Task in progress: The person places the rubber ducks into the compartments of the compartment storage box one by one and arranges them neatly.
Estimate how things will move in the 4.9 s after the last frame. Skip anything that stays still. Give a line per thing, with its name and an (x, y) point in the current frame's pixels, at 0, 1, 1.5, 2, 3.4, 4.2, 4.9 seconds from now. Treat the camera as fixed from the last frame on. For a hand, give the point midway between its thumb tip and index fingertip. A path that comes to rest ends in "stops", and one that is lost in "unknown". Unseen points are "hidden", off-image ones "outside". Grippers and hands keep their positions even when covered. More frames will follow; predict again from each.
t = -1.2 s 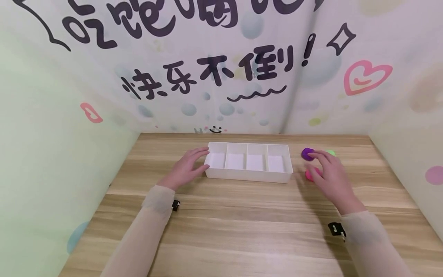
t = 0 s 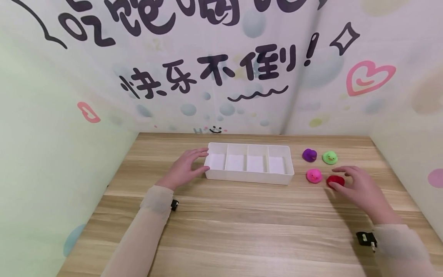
red rubber duck: (336, 182) (336, 182) (336, 182) (336, 180) (304, 156) (275, 153) (254, 153)
right hand: (329, 178) (330, 181) (330, 182) (331, 180) (298, 158) (270, 154) (249, 155)

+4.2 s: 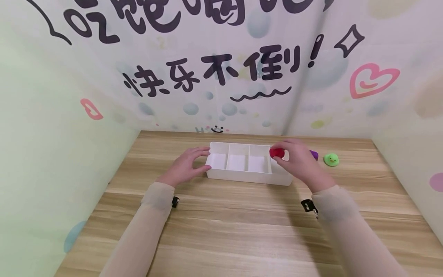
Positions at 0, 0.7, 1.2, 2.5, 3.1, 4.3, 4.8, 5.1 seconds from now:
red rubber duck: (278, 153) (256, 153) (238, 153) (218, 158) (218, 159) stops
right hand: (272, 155) (251, 155) (233, 154) (213, 158) (215, 161) (221, 155) (238, 156) (253, 153)

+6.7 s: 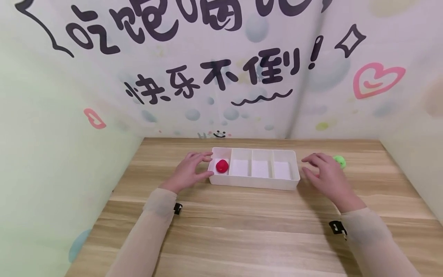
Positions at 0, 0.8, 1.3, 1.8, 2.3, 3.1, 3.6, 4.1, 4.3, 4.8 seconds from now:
pink rubber duck: (320, 181) (320, 181) (321, 181) (322, 181) (321, 182) (320, 175) (316, 169) (311, 164) (309, 163) (301, 160)
right hand: (301, 165) (314, 175) (318, 181) (319, 182) (319, 181) (317, 175) (314, 169) (310, 164) (306, 163) (299, 160)

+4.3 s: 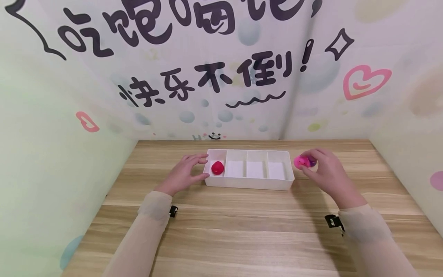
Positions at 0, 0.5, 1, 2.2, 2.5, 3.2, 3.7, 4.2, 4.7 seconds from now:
pink rubber duck: (302, 162) (294, 160) (281, 159) (259, 162) (253, 164) (244, 164) (238, 163) (236, 163) (236, 167)
right hand: (299, 163) (293, 161) (281, 159) (258, 163) (252, 165) (242, 165) (236, 164) (233, 164) (232, 166)

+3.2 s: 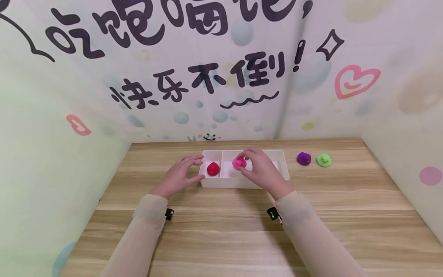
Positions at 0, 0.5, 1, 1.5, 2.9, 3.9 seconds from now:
pink rubber duck: (239, 164) (233, 164) (231, 163) (231, 167) stops
right hand: (237, 165) (231, 165) (229, 165) (228, 167) (228, 170) (248, 161)

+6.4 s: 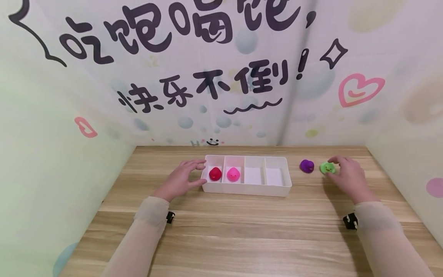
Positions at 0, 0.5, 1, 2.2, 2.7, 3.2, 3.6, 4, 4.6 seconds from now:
green rubber duck: (327, 168) (328, 168) (330, 168) (317, 160) (307, 160) (295, 160) (286, 161) (277, 163) (265, 166)
right hand: (326, 167) (326, 167) (326, 167) (313, 160) (304, 160) (291, 160) (282, 162) (274, 164) (261, 167)

